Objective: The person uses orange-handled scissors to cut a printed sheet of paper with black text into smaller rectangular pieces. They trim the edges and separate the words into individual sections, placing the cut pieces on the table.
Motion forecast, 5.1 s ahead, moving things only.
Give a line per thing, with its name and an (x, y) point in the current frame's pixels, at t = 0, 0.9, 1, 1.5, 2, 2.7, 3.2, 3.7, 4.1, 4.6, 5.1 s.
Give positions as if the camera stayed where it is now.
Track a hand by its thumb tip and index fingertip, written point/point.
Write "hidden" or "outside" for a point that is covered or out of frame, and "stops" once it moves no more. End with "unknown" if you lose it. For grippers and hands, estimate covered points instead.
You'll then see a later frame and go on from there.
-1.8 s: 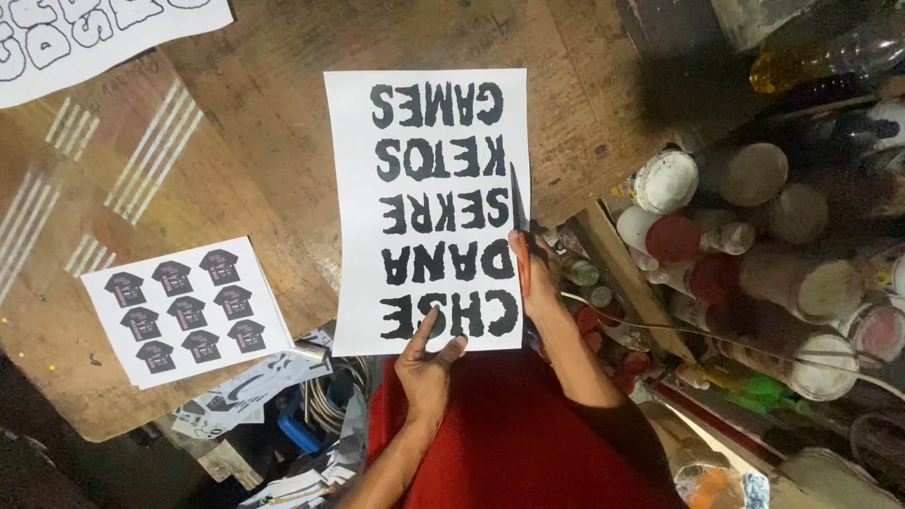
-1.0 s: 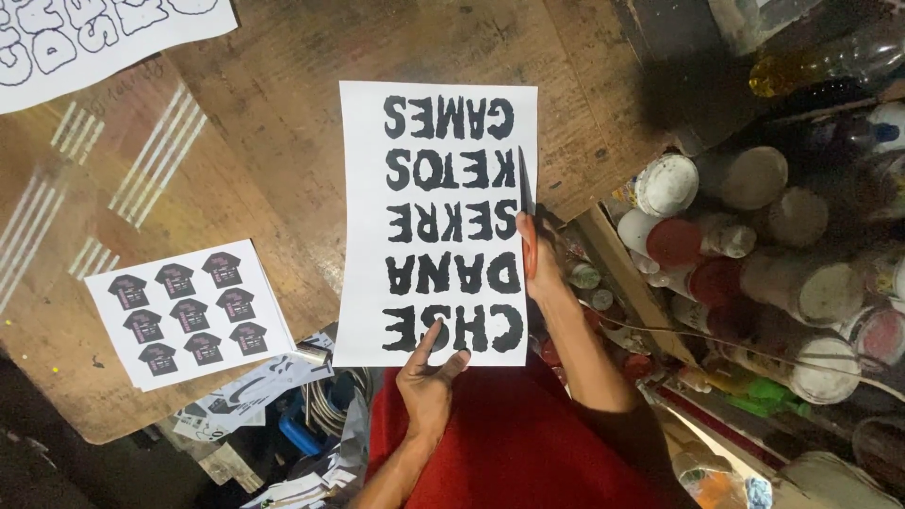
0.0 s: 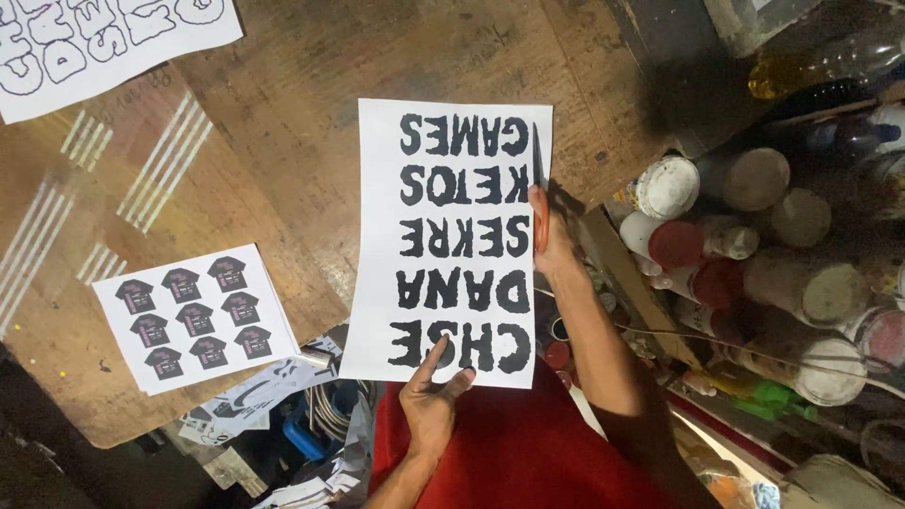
white sheet with bold black words: (450, 240) (399, 180) (392, 158) (404, 103) (398, 123) (396, 132) (405, 141) (414, 154) (420, 161) (426, 166) (431, 169)
orange-handled scissors: (539, 195) (567, 236) (557, 248) (553, 254) (549, 254) (546, 257) (545, 255) (550, 251) (553, 246) (557, 239) (559, 233)
left hand: (472, 375)/(442, 337) (326, 285)/(295, 260) (327, 259)/(298, 234) (502, 175)/(483, 157) (502, 193)/(482, 176) (500, 204)/(473, 182) (504, 219)/(477, 195) (513, 226)/(484, 205) (521, 234)/(491, 213) (524, 239)/(493, 213) (528, 246)/(497, 217)
right hand: (529, 187)/(531, 203) (564, 235)/(554, 241) (561, 245)/(549, 252) (557, 251)/(540, 258) (545, 256)/(536, 256) (540, 256)/(544, 267) (538, 254)/(543, 265) (542, 249)/(546, 259) (545, 245)/(550, 255) (551, 246)/(555, 244) (564, 240)/(566, 239)

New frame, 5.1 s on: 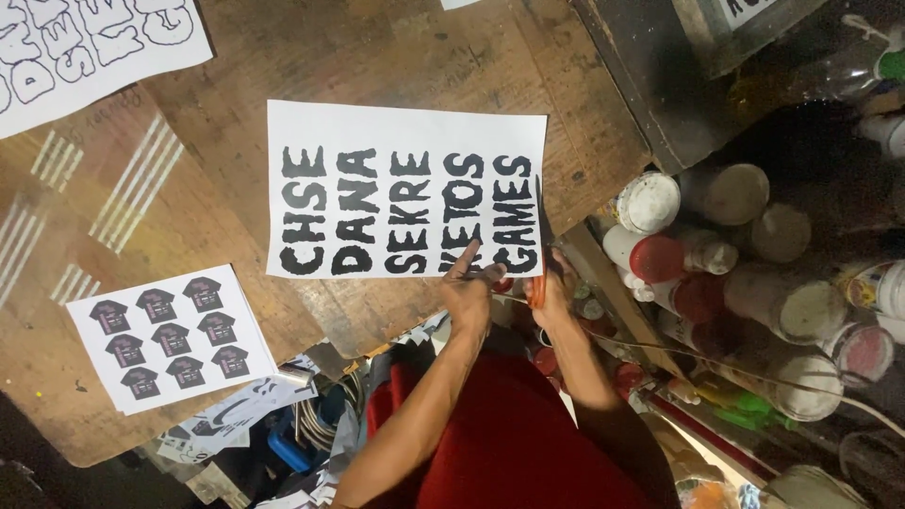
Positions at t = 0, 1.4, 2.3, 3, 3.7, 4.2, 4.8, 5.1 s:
white sheet with bold black words: (407, 192) (403, 171) (399, 174) (410, 178) (422, 185) (430, 190) (436, 203) (439, 211)
orange-handled scissors: (539, 253) (546, 277) (524, 309) (521, 318) (518, 313) (520, 303) (518, 298) (518, 292)
left hand: (504, 270)/(475, 240) (433, 285)/(414, 256) (406, 300)/(384, 272) (396, 308)/(377, 270) (397, 314)/(383, 279) (402, 321)/(387, 285) (406, 334)/(390, 296) (405, 340)/(390, 301)
right hand: (543, 260)/(545, 259) (553, 271)/(541, 286) (524, 312)/(511, 311) (518, 323)/(510, 320) (513, 316)/(512, 319) (516, 309)/(520, 312) (516, 313)/(519, 301) (521, 314)/(522, 303)

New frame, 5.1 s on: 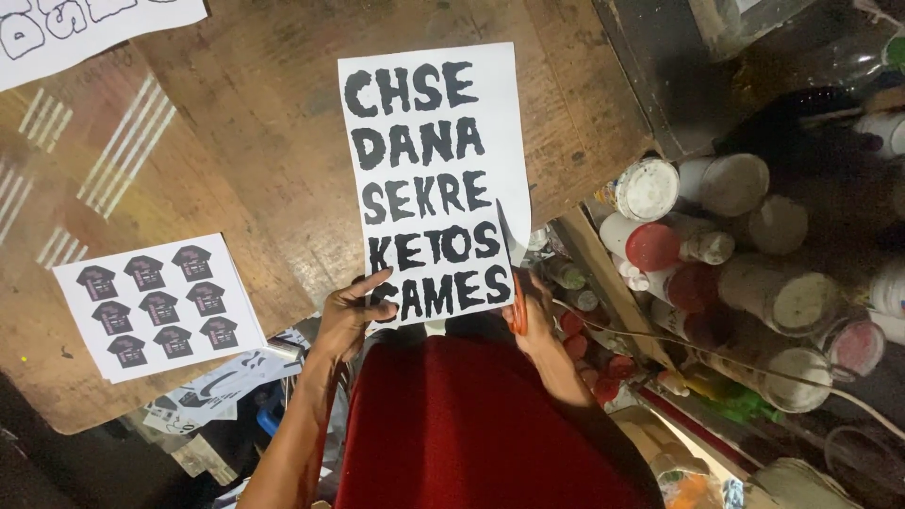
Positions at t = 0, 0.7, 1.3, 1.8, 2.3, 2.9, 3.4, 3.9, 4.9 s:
white sheet with bold black words: (436, 185) (444, 202) (446, 214) (451, 229) (453, 235) (454, 242) (456, 249) (458, 252) (376, 190)
orange-handled scissors: (513, 273) (516, 261) (516, 257) (519, 246) (521, 243) (525, 223) (528, 210) (531, 203) (527, 250)
left hand: (397, 315)/(383, 275) (399, 330)/(386, 288) (399, 339)/(387, 298) (403, 353)/(392, 307) (402, 355)/(391, 312) (401, 362)/(393, 318) (402, 368)/(395, 324) (403, 370)/(396, 325) (499, 264)/(495, 238)
right hand: (515, 295)/(516, 284) (517, 284)/(518, 276) (515, 275)/(516, 265) (515, 260)/(516, 267) (512, 242)/(516, 250) (514, 220)/(510, 232) (517, 207)/(506, 229) (523, 202)/(526, 218) (534, 249)/(519, 260)

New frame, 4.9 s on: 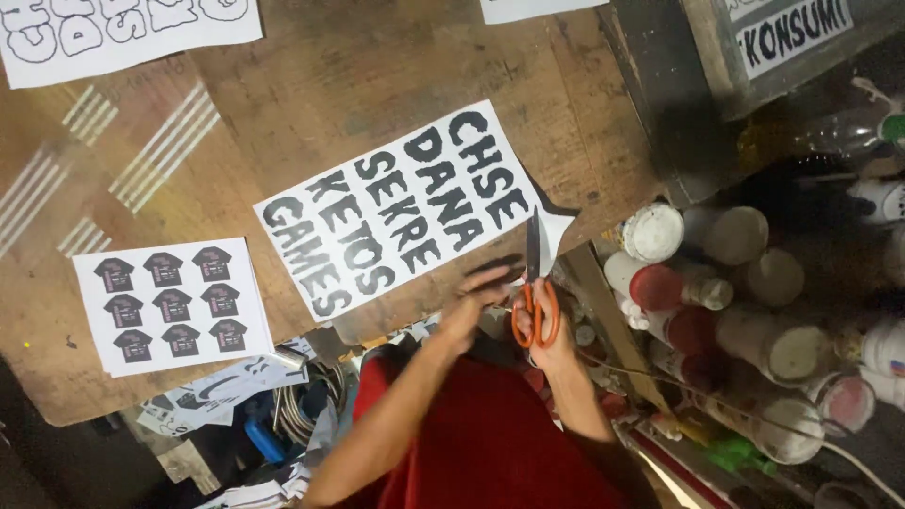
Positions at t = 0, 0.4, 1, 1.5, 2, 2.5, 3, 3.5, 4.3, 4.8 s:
white sheet with bold black words: (397, 211) (399, 206) (403, 208) (400, 209) (404, 214) (411, 216) (413, 222) (417, 225) (423, 224) (419, 204)
orange-handled scissors: (534, 281) (545, 287) (545, 289) (542, 297) (538, 295) (541, 288) (545, 281) (545, 274) (555, 249) (556, 237)
left hand: (509, 292)/(507, 267) (492, 241)/(476, 229) (492, 252)/(471, 234) (484, 261)/(463, 239) (483, 271)/(463, 246) (485, 277)/(466, 250) (487, 285)/(469, 254) (490, 287)/(471, 257) (493, 290)/(472, 260) (481, 283)/(466, 249)
right hand: (542, 281)/(526, 290) (549, 287)/(532, 294) (542, 294)/(532, 294) (538, 302)/(528, 300) (534, 301)/(524, 297) (535, 294)/(532, 301) (537, 284)/(539, 291) (536, 282)/(542, 282) (546, 248)/(547, 262) (549, 231)/(555, 224)

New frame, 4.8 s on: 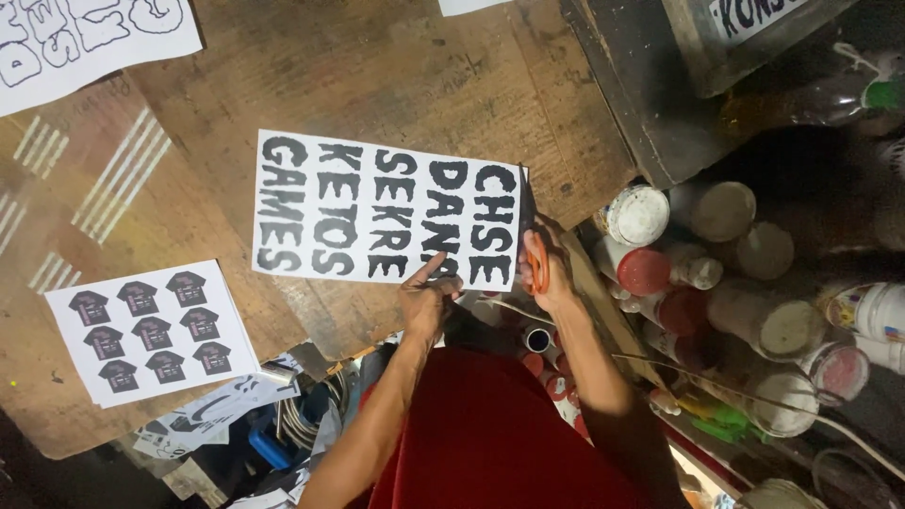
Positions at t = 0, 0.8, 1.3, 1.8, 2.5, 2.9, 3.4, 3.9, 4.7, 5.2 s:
orange-handled scissors: (533, 235) (525, 236) (545, 229) (573, 154) stops
long white paper offcut strip: hidden (491, 328) (518, 321) outside outside outside outside outside outside hidden
left hand: (460, 289)/(443, 254) (534, 287)/(533, 283) (550, 290)/(547, 289) (587, 407)/(608, 374) (487, 420)/(481, 386) (581, 412)/(550, 406) outside/(669, 466) outside outside outside
right hand: (526, 228)/(533, 220) (522, 228)/(523, 242) (538, 226)/(546, 217) (552, 207)/(545, 193) (467, 419)/(475, 415) (507, 484)/(550, 460) (700, 476)/(717, 450) (679, 506)/(693, 508) outside outside

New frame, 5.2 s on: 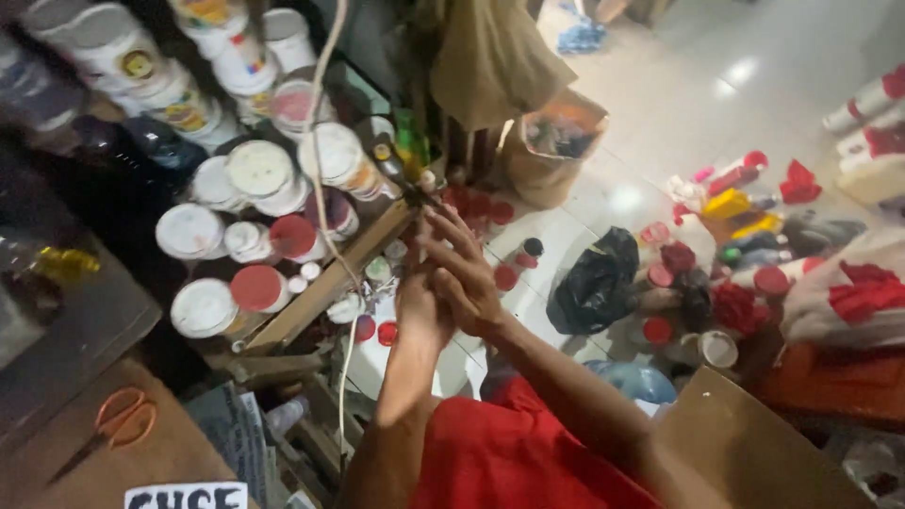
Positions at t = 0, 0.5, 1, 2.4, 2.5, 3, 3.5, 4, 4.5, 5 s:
white sheet with bold black words: (187, 498) hidden hidden outside outside outside outside outside outside outside
orange-handled scissors: (107, 433) (107, 433) (107, 433) (107, 433) (110, 427) (140, 405) (193, 461) outside (85, 441) outside
left hand: (422, 248)/(441, 221) (613, 170)/(600, 169) (503, 229)/(499, 237) outside outside outside outside outside outside outside
right hand: (442, 273)/(415, 246) (610, 157)/(613, 142) (683, 18)/(696, 4) (194, 395)/(174, 399) (178, 395)/(155, 394) (186, 376)/(151, 373) (239, 445)/(225, 437) outside/(233, 487) (147, 399)/(122, 417) (60, 442)/(23, 464)

